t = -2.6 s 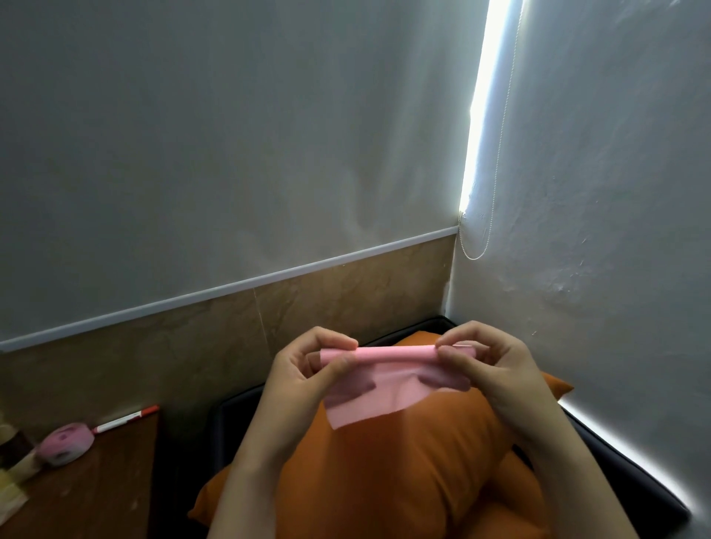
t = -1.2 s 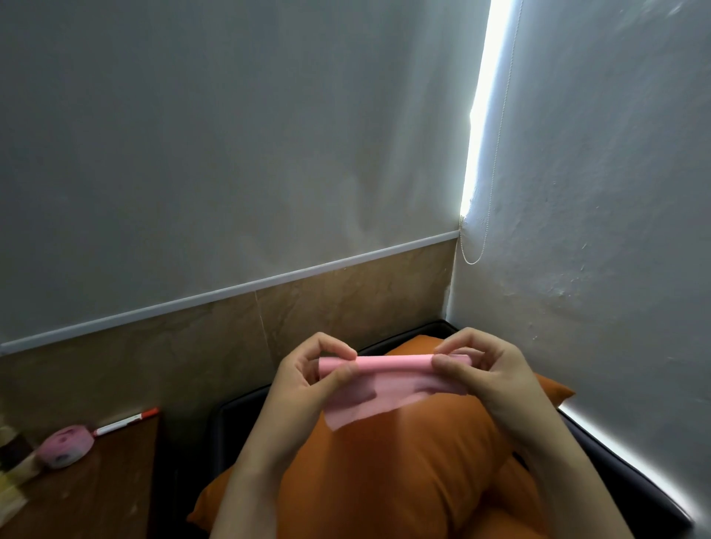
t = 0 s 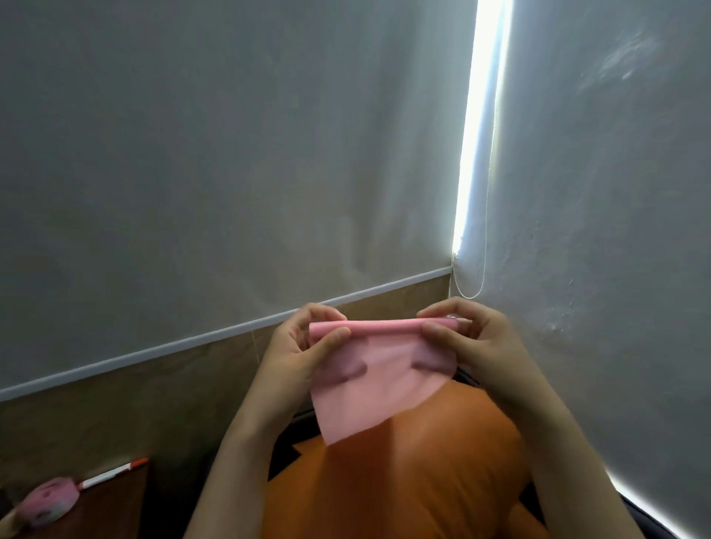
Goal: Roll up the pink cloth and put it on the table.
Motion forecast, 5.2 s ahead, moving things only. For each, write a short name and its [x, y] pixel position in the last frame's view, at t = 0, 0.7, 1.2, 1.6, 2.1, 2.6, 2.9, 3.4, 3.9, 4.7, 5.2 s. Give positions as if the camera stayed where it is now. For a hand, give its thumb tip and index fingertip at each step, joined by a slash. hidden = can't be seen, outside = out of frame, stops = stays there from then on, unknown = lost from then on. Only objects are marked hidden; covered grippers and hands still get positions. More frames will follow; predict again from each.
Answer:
pink cloth: [380, 365] [395, 201] [382, 265] [386, 272] [378, 288] [382, 288] [382, 288] [384, 291] [388, 297] [384, 304] [383, 316]
left hand: [352, 333]/[346, 328] [348, 96]/[342, 69] [348, 173]/[342, 172] [357, 200]/[359, 192] [353, 208]/[344, 211] [354, 206]/[347, 208] [353, 205]/[349, 208] [351, 209]/[344, 219] [344, 205]/[336, 222] [338, 239]/[345, 224] [348, 250]/[343, 226]
right hand: [425, 328]/[417, 321] [447, 89]/[459, 55] [426, 175]/[430, 162] [432, 204]/[432, 180] [425, 211]/[430, 213] [439, 195]/[480, 207] [447, 193]/[465, 206] [455, 196]/[464, 207] [444, 206]/[439, 213] [443, 242]/[441, 225] [430, 252]/[438, 235]

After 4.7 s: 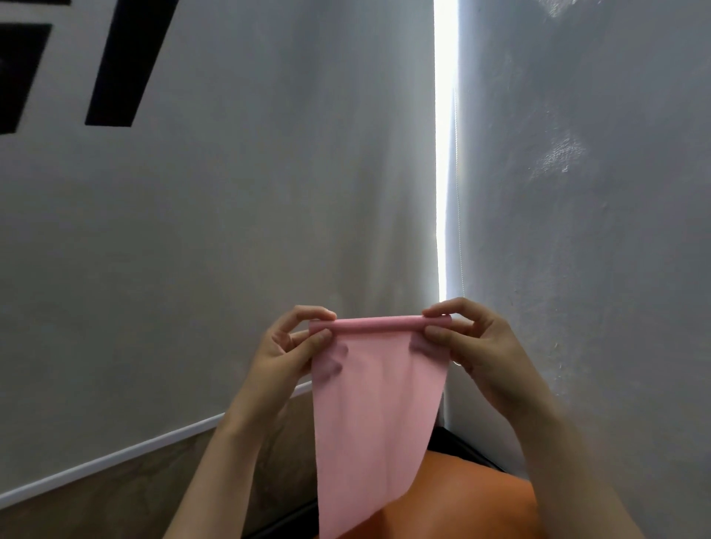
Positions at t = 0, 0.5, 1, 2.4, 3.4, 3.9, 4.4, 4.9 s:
pink cloth: [378, 398] [378, 408] [367, 396] [370, 431] [366, 421] [364, 425] [366, 417] [367, 431]
left hand: [332, 336]/[337, 322] [341, 345]/[336, 321] [333, 344]/[328, 335] [345, 377]/[335, 362] [330, 371]/[336, 356] [332, 377]/[332, 356] [332, 369]/[336, 360] [336, 376]/[332, 354]
right hand: [426, 335]/[423, 319] [417, 342]/[422, 325] [413, 340]/[411, 331] [408, 375]/[406, 361] [406, 362]/[399, 350] [398, 373]/[395, 345] [404, 360]/[398, 349] [400, 378]/[398, 352]

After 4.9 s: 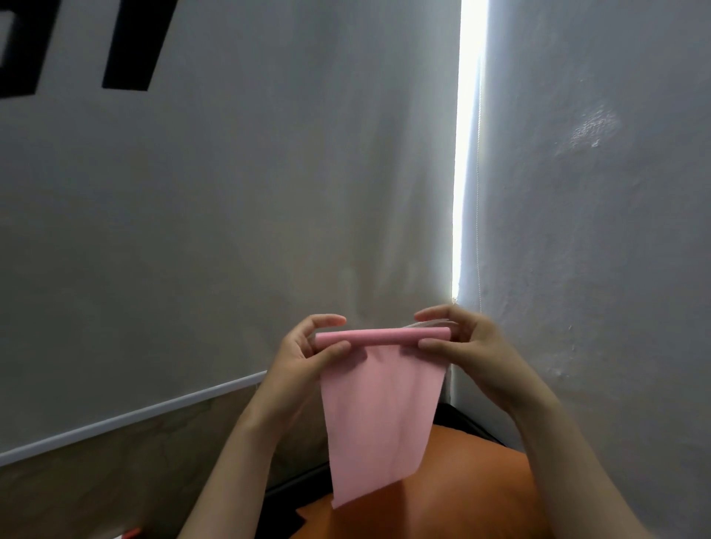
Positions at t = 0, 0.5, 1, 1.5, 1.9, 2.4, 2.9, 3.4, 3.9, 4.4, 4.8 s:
pink cloth: [381, 396] [375, 386] [372, 397] [374, 393] [377, 402] [378, 390] [383, 400] [377, 396] [383, 409] [382, 403] [416, 418]
left hand: [351, 342]/[347, 322] [347, 343]/[345, 335] [343, 346]/[338, 323] [346, 345]/[341, 336] [348, 345]/[340, 320] [350, 342]/[346, 335] [354, 346]/[347, 327] [350, 349]/[352, 339] [355, 350]/[353, 345] [354, 347]/[353, 341] [382, 350]/[376, 343]
right hand: [416, 346]/[414, 322] [414, 337]/[407, 327] [411, 346]/[405, 324] [417, 338]/[408, 328] [421, 345]/[415, 326] [425, 334]/[415, 327] [422, 340]/[419, 317] [420, 344]/[411, 333] [421, 338]/[414, 335] [425, 343]/[418, 333] [457, 355]/[452, 343]

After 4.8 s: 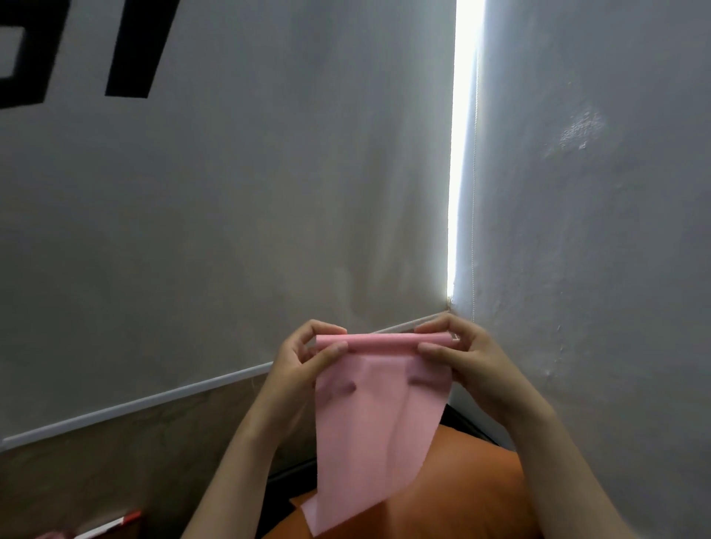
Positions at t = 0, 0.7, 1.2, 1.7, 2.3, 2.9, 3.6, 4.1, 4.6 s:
pink cloth: [377, 408] [445, 436] [461, 493] [400, 472] [351, 467] [346, 463] [339, 464] [343, 465] [329, 465]
left hand: [349, 345]/[345, 338] [419, 389]/[419, 379] [428, 426]/[423, 418] [372, 417]/[375, 405] [335, 417]/[339, 389] [329, 414]/[331, 401] [328, 412]/[337, 394] [329, 409]/[333, 403] [318, 403]/[320, 398]
right hand: [417, 351]/[415, 339] [502, 389]/[493, 378] [513, 426]/[511, 422] [453, 415]/[445, 401] [410, 437]/[409, 402] [394, 427]/[398, 405] [410, 425]/[406, 403] [414, 412]/[405, 406] [382, 428]/[395, 410]

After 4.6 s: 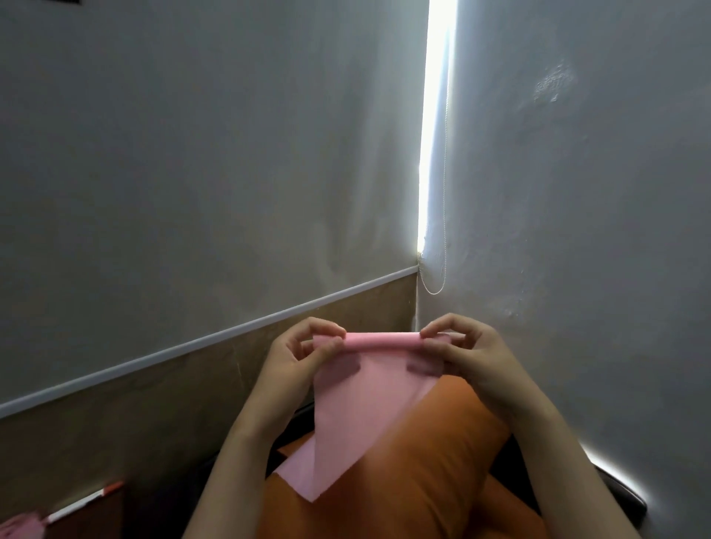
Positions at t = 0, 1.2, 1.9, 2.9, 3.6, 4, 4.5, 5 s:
pink cloth: [364, 392] [402, 367] [420, 364] [424, 359] [427, 372] [424, 362] [425, 359] [425, 355]
left hand: [344, 339]/[345, 335] [383, 326]/[381, 322] [392, 314]/[397, 316] [393, 312]/[398, 303] [390, 314]/[379, 295] [384, 309]/[382, 300] [384, 298]/[380, 295] [388, 302]/[384, 295]
right hand: [422, 350]/[419, 339] [453, 310]/[433, 299] [490, 286]/[461, 282] [493, 287]/[474, 294] [476, 306]/[476, 283] [480, 297]/[472, 289] [485, 291]/[477, 292] [485, 294]/[478, 286]

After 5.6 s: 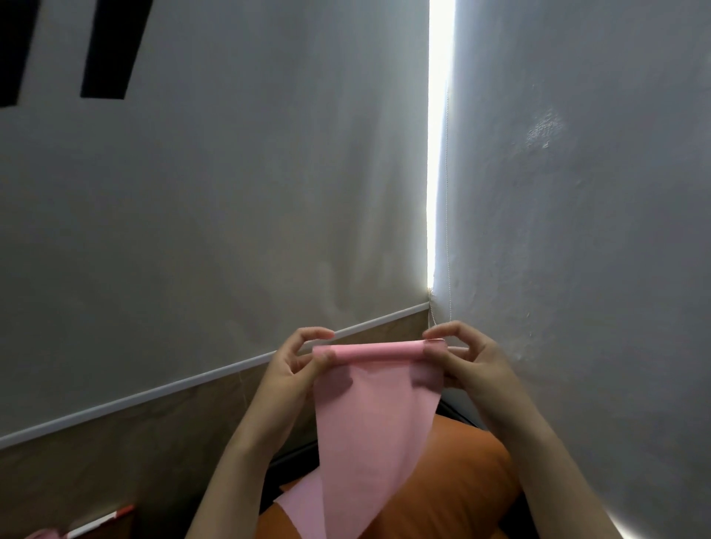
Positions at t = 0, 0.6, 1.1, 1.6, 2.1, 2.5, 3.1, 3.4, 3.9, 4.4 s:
pink cloth: [371, 418] [377, 413] [378, 415] [376, 417] [381, 415] [386, 413] [381, 407] [386, 409] [384, 411] [381, 406]
left hand: [334, 349]/[337, 339] [338, 341]/[352, 342] [348, 345]/[357, 346] [339, 340]/[354, 347] [350, 349]/[354, 351] [346, 341]/[350, 349] [355, 342]/[356, 346] [358, 344]/[358, 347] [350, 339]/[353, 341] [346, 344]/[349, 331]
right hand: [423, 349]/[422, 339] [432, 337]/[450, 345] [439, 334]/[440, 343] [434, 338]/[445, 348] [433, 351]/[440, 341] [444, 343]/[439, 335] [436, 343]/[447, 341] [436, 342]/[434, 327] [439, 348]/[441, 340] [434, 350]/[432, 333]

